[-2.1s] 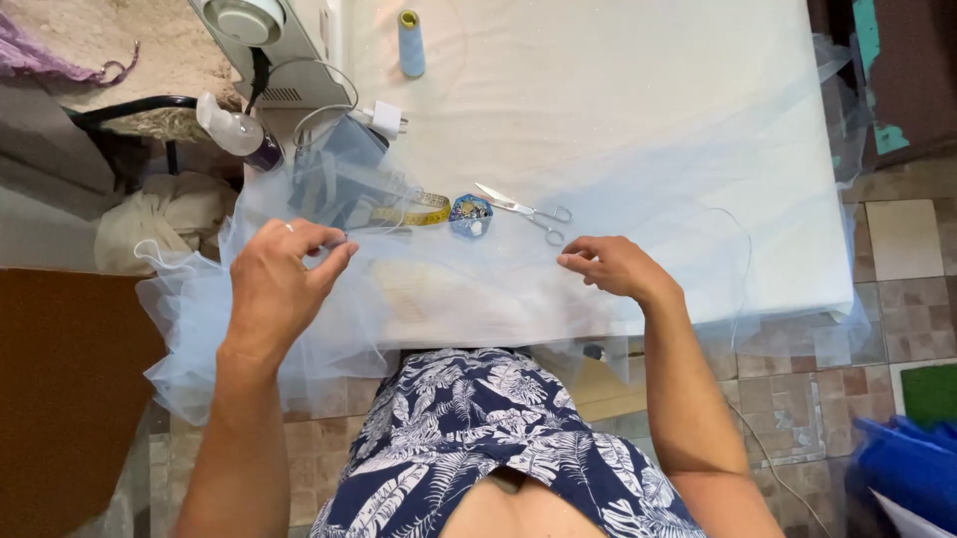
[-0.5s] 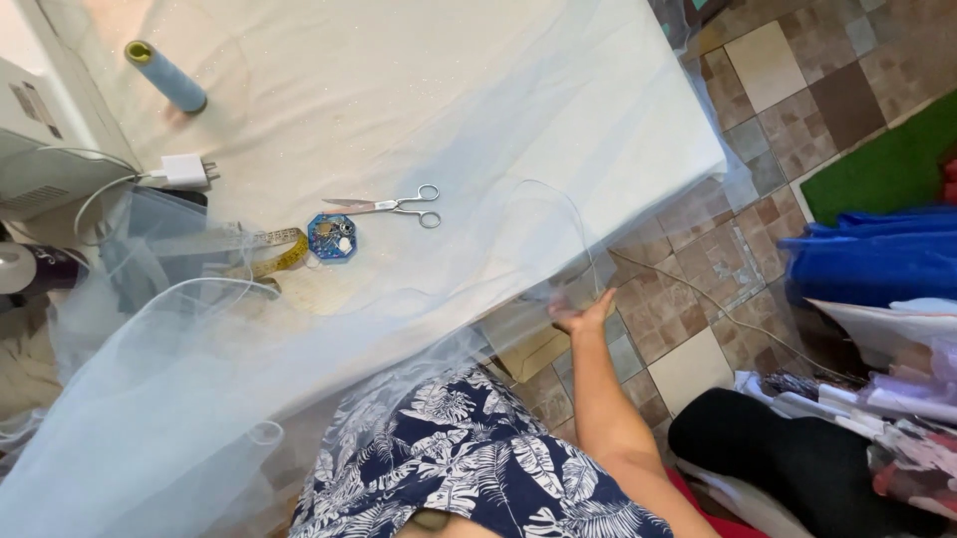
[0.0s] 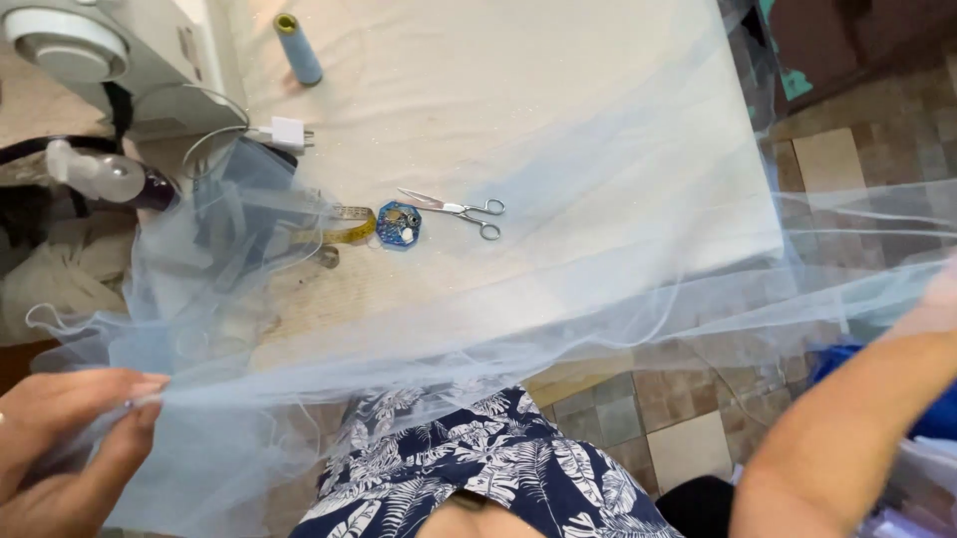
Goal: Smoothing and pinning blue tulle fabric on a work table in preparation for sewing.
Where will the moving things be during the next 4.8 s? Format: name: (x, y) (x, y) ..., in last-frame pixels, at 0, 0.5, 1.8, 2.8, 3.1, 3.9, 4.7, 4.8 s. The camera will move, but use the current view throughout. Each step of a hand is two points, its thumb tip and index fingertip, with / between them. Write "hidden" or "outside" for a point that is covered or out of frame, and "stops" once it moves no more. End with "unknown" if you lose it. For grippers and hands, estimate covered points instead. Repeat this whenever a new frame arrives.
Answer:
light blue tulle fabric: (478, 344) (431, 299) (379, 337) (380, 323) (376, 321) (412, 309) (413, 317) (414, 317)
left hand: (151, 400)/(153, 391) (227, 364)/(217, 364) (272, 407)/(286, 395) (252, 399)/(265, 386) (248, 396)/(251, 390) (265, 420)/(271, 412) (243, 463)/(241, 456) (244, 465)/(247, 454)

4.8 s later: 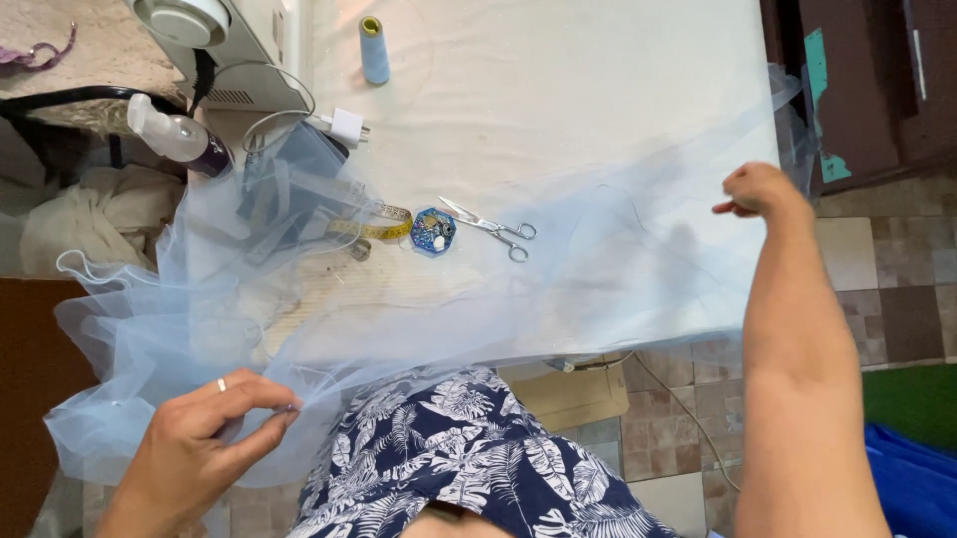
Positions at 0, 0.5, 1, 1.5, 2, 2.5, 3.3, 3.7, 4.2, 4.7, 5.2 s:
light blue tulle fabric: (456, 314) (458, 315) (463, 305) (445, 311) (348, 337) (417, 319) (425, 296) (428, 300) (431, 283) stops
left hand: (290, 420)/(296, 410) (271, 425)/(279, 413) (266, 419)/(276, 405) (281, 410)/(287, 403) (284, 368)/(302, 358) (274, 311)/(290, 298) (283, 271)/(287, 256) (292, 284)/(300, 271) (296, 278)/(304, 269) (286, 272)/(297, 257) (286, 257)/(291, 238)
right hand: (729, 194)/(725, 201) (672, 252)/(681, 250) unknown

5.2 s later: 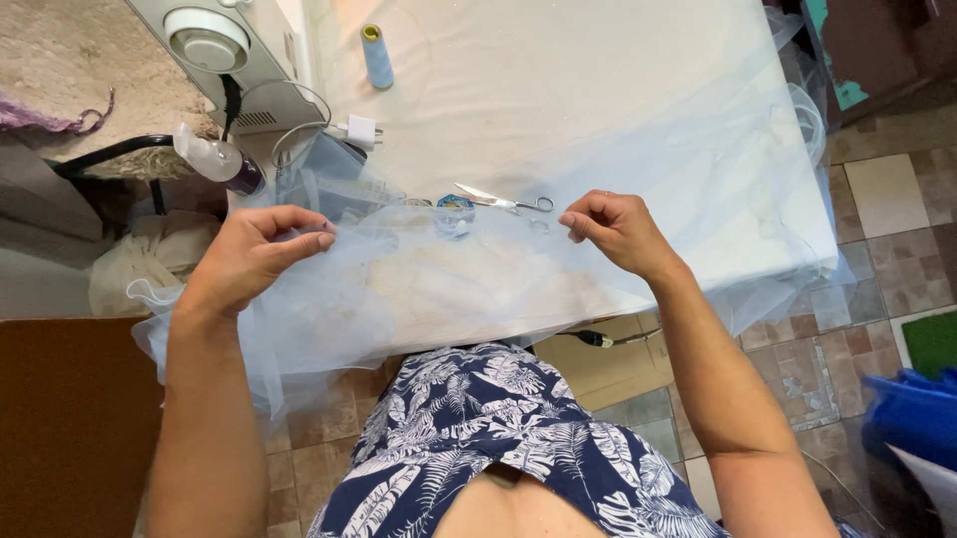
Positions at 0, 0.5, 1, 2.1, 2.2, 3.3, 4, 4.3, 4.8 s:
light blue tulle fabric: (456, 254) (454, 252) (453, 253) (448, 254) (448, 253) (432, 250) (415, 239) (415, 249) (412, 266)
left hand: (329, 241)/(331, 225) (327, 242)/(329, 226) (330, 243)/(330, 228) (314, 228)/(312, 210) (311, 226)/(310, 208) (290, 214)/(292, 197) (294, 190)/(297, 180) (291, 197)/(293, 190) (289, 207)/(289, 205)
right hand: (564, 219)/(565, 223) (561, 216)/(569, 216) (565, 212)/(574, 213) (566, 242)/(547, 245) (564, 244)/(544, 241) (478, 258)/(475, 241) (436, 290)/(441, 252) (420, 326)/(440, 263) (446, 305)/(438, 288)

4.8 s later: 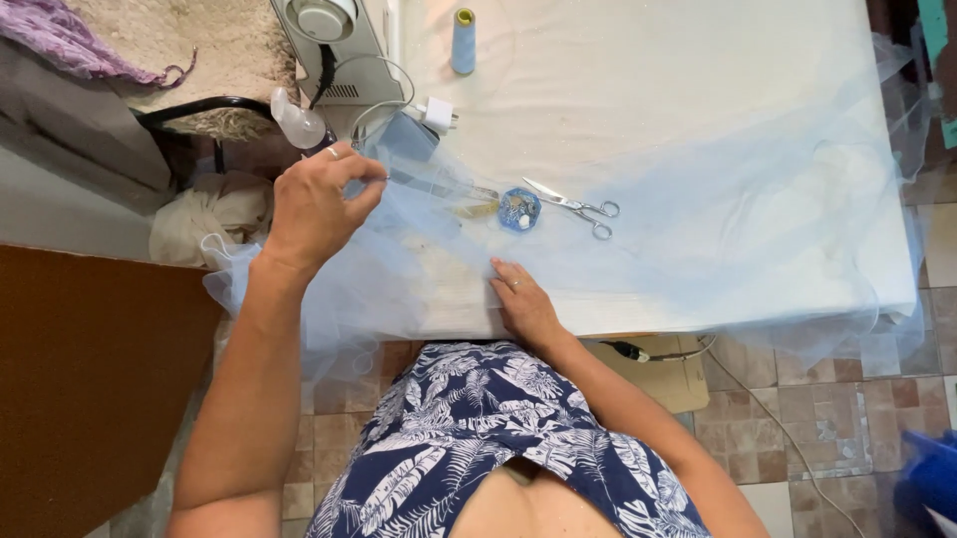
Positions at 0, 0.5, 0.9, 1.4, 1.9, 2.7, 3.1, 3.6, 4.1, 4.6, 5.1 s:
light blue tulle fabric: (478, 254) (525, 244) (541, 239) (545, 216) (541, 221) (548, 221) (549, 219) (560, 228) (559, 237) (534, 257) (528, 275)
left hand: (379, 181)/(380, 180) (385, 200)/(386, 198) (406, 178)/(400, 172) (403, 157)/(398, 146) (398, 158)/(393, 147) (395, 161)/(390, 149) (397, 162)/(391, 153) (399, 205)/(399, 195) (399, 211)/(396, 204) (392, 232)/(396, 230) (279, 371)/(276, 380)
right hand: (500, 297)/(494, 279) (641, 261)/(643, 265) (670, 235)/(675, 233) (673, 216)/(669, 218) (671, 208)/(687, 223) (690, 208)/(678, 208) (683, 206)/(679, 207) (689, 193)/(694, 174) (698, 195)/(686, 190) (734, 221)/(716, 237) (601, 223)/(595, 234)

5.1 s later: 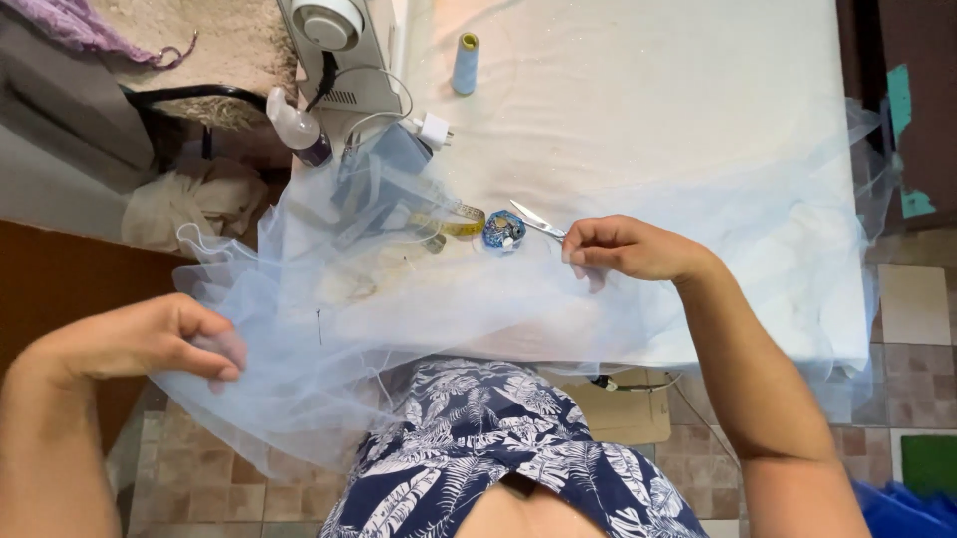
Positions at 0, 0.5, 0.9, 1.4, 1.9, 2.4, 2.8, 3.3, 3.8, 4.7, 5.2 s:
light blue tulle fabric: (501, 299) (496, 284) (515, 272) (520, 269) (515, 287) (506, 279) stops
left hand: (238, 373)/(234, 382) (275, 218)/(282, 209) (514, 247)/(518, 238) (506, 254)/(508, 253) (503, 314)/(506, 320) (496, 309)/(501, 315) (490, 309)/(496, 317) (487, 309)/(493, 315) (486, 306)/(491, 310) (488, 300)/(494, 302) (487, 291)/(491, 290)
right hand: (577, 255)/(570, 266) (566, 235)/(559, 246) (575, 236)/(571, 245) (573, 245)/(571, 255) (511, 248)/(501, 241) (507, 237)/(499, 232) (504, 237)/(502, 232) (510, 234)/(507, 229) (495, 240)/(494, 229) (495, 231)/(502, 227) (511, 215)/(508, 213)

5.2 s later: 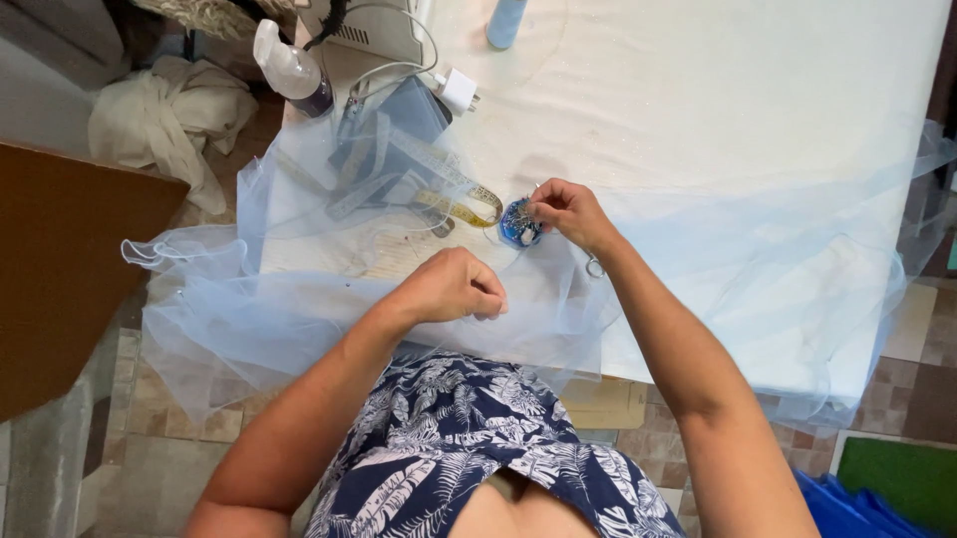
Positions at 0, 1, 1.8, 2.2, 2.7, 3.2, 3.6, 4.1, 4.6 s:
light blue tulle fabric: (516, 306) (508, 320) (509, 323) (509, 323) (509, 325) (510, 327) (515, 328) (524, 324) (524, 312)
small sewing pin: (526, 211) (506, 283) (506, 290) (511, 284) (513, 284) (510, 290) (514, 295) (508, 290) (502, 258)
left hand: (499, 312)/(504, 310) (501, 302)/(502, 298) (505, 302)/(503, 299) (506, 304)/(507, 301) (510, 307)/(508, 302) (506, 308)/(506, 303) (509, 322)/(512, 311) (507, 305)/(510, 295) (512, 267)/(505, 269)
right hand: (533, 209)/(531, 206) (509, 284)/(511, 273) (514, 294)/(509, 292) (514, 280)/(517, 271) (518, 284)/(519, 272) (519, 292)/(519, 283) (519, 292)/(518, 282) (576, 287)/(581, 261) (514, 332)/(539, 314)

